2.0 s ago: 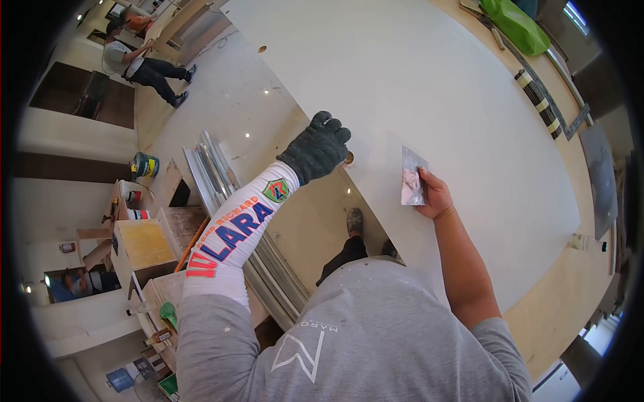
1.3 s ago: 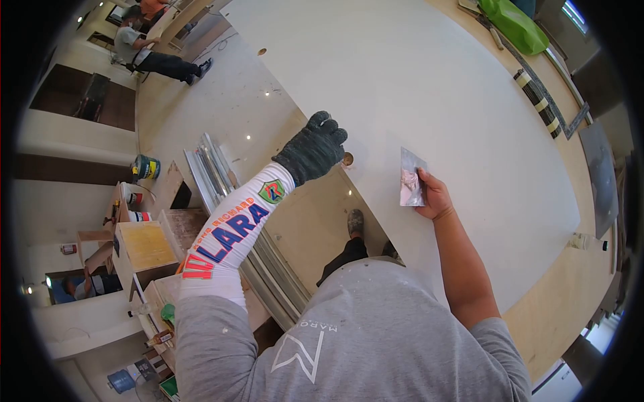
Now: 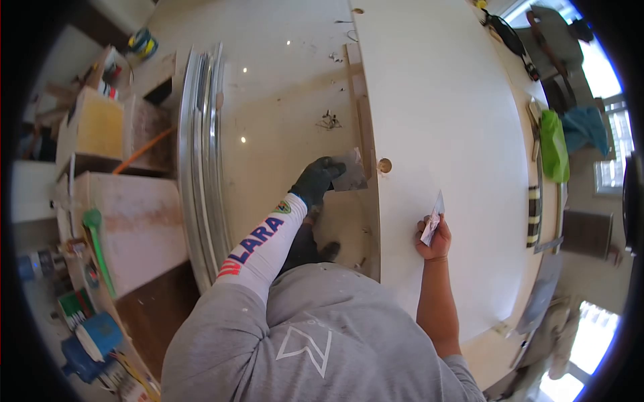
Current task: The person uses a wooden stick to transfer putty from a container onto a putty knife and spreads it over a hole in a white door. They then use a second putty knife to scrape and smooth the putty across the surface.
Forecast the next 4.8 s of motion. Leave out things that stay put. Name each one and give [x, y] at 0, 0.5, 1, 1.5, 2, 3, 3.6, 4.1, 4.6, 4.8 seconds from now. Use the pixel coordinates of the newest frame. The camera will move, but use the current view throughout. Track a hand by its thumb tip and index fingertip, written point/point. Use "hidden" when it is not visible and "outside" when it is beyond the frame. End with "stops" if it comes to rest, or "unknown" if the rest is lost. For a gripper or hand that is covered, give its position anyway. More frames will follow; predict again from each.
shiny metal putty scraper with pink putty: [433, 220] [434, 217] [433, 217] [433, 218] [407, 210] [425, 219] stops
dull gray metal putty scraper: [348, 171] [363, 184] [362, 183] [360, 180] [367, 185] [358, 184] [355, 183] [364, 186] stops
left hand: [342, 168]/[343, 163] [357, 174]/[364, 174] [355, 170]/[361, 172] [356, 175]/[358, 170] [351, 202]/[361, 184] [359, 174]/[351, 166] [351, 172]/[351, 168] [360, 173]/[364, 177] stops
right hand: [442, 215]/[433, 213] [443, 214]/[434, 215] [442, 213]/[433, 215] [442, 213]/[433, 214] [420, 207]/[410, 197] [436, 217]/[426, 206] stops

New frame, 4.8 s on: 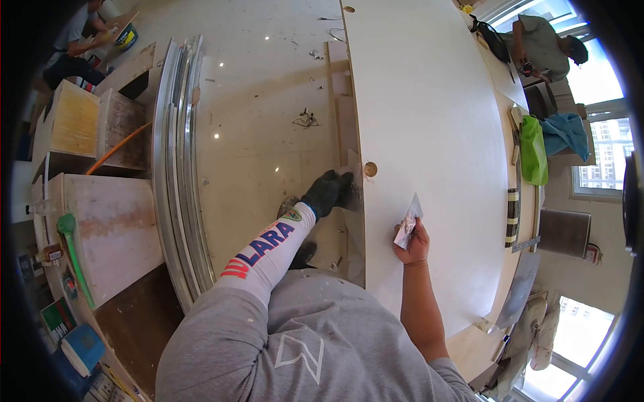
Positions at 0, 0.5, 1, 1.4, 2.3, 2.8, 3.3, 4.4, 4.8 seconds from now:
shiny metal putty scraper with pink putty: [408, 222] [389, 205] [401, 201] [413, 204] [409, 207] [410, 207] [410, 209] [391, 199] [400, 202]
dull gray metal putty scraper: [348, 188] [348, 192] [352, 199] [340, 185] [344, 193] [346, 179] [338, 154] [363, 188] [343, 183]
left hand: [350, 175]/[348, 178] [341, 200]/[340, 181] [329, 213]/[347, 198] [334, 195]/[341, 187] [340, 203]/[343, 189] [346, 175]/[341, 171] [334, 151]/[331, 143] [358, 181]/[359, 170] [334, 182]/[339, 174]
right hand: [421, 221]/[408, 209] [404, 205]/[396, 195] [419, 202]/[413, 192] [428, 206]/[422, 198] [422, 208]/[416, 199] [423, 208]/[417, 199] [423, 211]/[418, 204] [403, 199]/[397, 191] [414, 202]/[408, 194]

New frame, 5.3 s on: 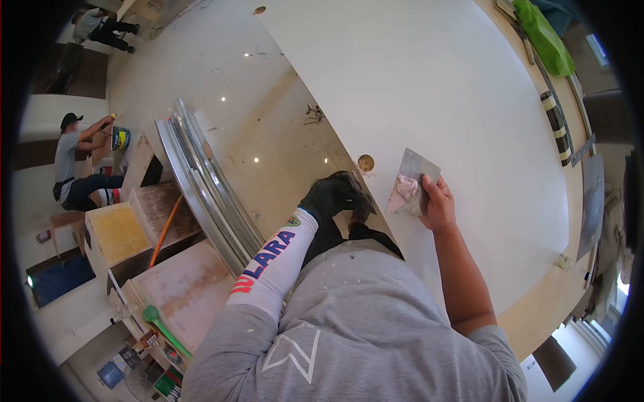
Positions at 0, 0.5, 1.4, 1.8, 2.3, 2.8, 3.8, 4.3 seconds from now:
shiny metal putty scraper with pink putty: [413, 183] [413, 181] [413, 180] [408, 181] [429, 172] [433, 176] [410, 168] [436, 178]
dull gray metal putty scraper: [360, 197] [364, 193] [351, 173] [326, 175] [337, 188] [341, 186] [375, 157] [397, 167]
left hand: [352, 196]/[355, 189] [351, 181]/[356, 180] [341, 169]/[340, 162] [313, 165]/[320, 157] [334, 182]/[324, 163] [337, 177]/[326, 155] [350, 177]/[363, 159] [384, 152]/[391, 134]
right hand: [427, 176]/[417, 168] [427, 176]/[417, 167] [427, 173]/[416, 162] [420, 175]/[409, 166] [443, 162]/[426, 154] [445, 166]/[429, 155] [429, 160]/[417, 149] [453, 168]/[436, 154]

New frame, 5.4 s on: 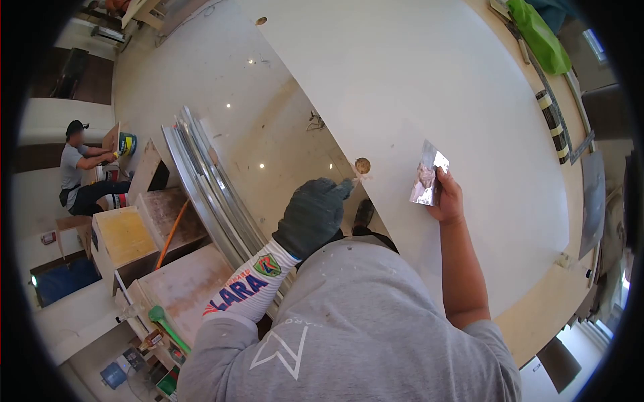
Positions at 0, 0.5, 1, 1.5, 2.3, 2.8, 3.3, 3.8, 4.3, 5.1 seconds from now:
shiny metal putty scraper with pink putty: [429, 175] [429, 176] [427, 176] [428, 172] [429, 173] [392, 183] [428, 169] [426, 173] [425, 174] [434, 158]
dull gray metal putty scraper: [353, 181] [358, 184] [334, 194] [347, 186] [342, 173] [311, 178] [325, 181] [330, 177] [326, 169] [351, 161]
left hand: [339, 204]/[347, 186] [354, 208]/[360, 193] [333, 201]/[332, 192] [339, 189]/[340, 184] [333, 177]/[332, 174] [306, 158]/[314, 150] [328, 163]/[318, 148] [334, 160]/[324, 145] [329, 153]/[320, 141] [338, 178]/[356, 165]
right hand: [441, 169]/[427, 158] [442, 171]/[429, 159] [440, 167]/[426, 161] [440, 167]/[427, 160] [439, 167]/[428, 159] [404, 170]/[388, 163] [441, 162]/[424, 152] [438, 168]/[424, 156] [437, 167]/[423, 155] [448, 153]/[435, 141]

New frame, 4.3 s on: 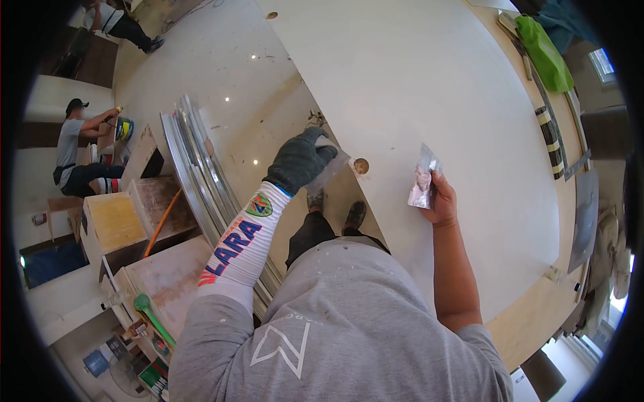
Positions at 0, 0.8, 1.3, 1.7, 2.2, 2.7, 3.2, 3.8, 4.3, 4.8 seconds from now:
shiny metal putty scraper with pink putty: [424, 178] [433, 163] [431, 167] [433, 168] [437, 168] [437, 166] [434, 165] [431, 163] [435, 164] [437, 162]
dull gray metal putty scraper: [327, 166] [355, 158] [369, 153] [383, 168] [380, 178] [381, 183] [380, 165] [338, 174] [333, 193] [325, 193]
left hand: [331, 150]/[323, 137] [341, 174]/[359, 163] [354, 168]/[371, 162] [367, 161]/[379, 157] [360, 170]/[377, 168] [363, 180]/[377, 175] [361, 166]/[369, 159] [328, 174]/[332, 164] [331, 189]/[329, 178] [316, 195]/[323, 186]
right hand: [436, 172]/[423, 159] [447, 159]/[436, 147] [445, 163]/[434, 151] [444, 163]/[436, 154] [448, 163]/[440, 154] [448, 161]/[441, 154] [444, 160]/[437, 151] [444, 160]/[434, 149] [448, 159]/[437, 147] [450, 156]/[438, 145]

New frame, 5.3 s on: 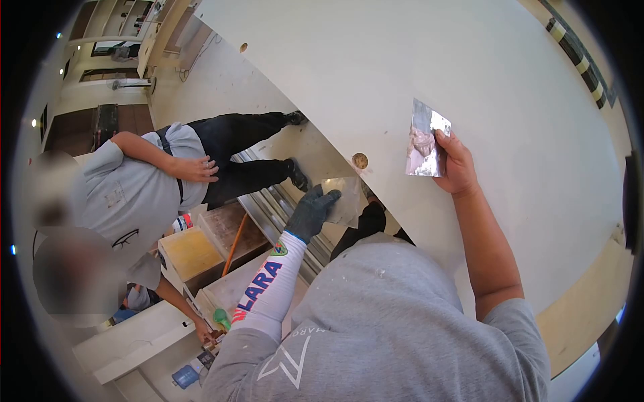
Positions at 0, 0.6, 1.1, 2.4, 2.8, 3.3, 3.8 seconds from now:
shiny metal putty scraper with pink putty: [427, 141] [425, 150] [423, 144] [288, 120] [206, 114] [215, 107] [199, 69]
dull gray metal putty scraper: [341, 200] [338, 198] [344, 187] [244, 143] [191, 149] [164, 115] [198, 88]
left hand: [336, 196]/[337, 189] [331, 195]/[332, 189] [337, 194]/[337, 185] [241, 162]/[235, 146] [200, 165]/[189, 150] [161, 119]/[158, 108] [192, 82]/[199, 81]
right hand: [439, 132]/[424, 122] [437, 140]/[423, 128] [435, 135]/[419, 123] [291, 110]/[293, 108] [204, 111]/[213, 108] [216, 94]/[218, 98] [201, 52]/[199, 59]

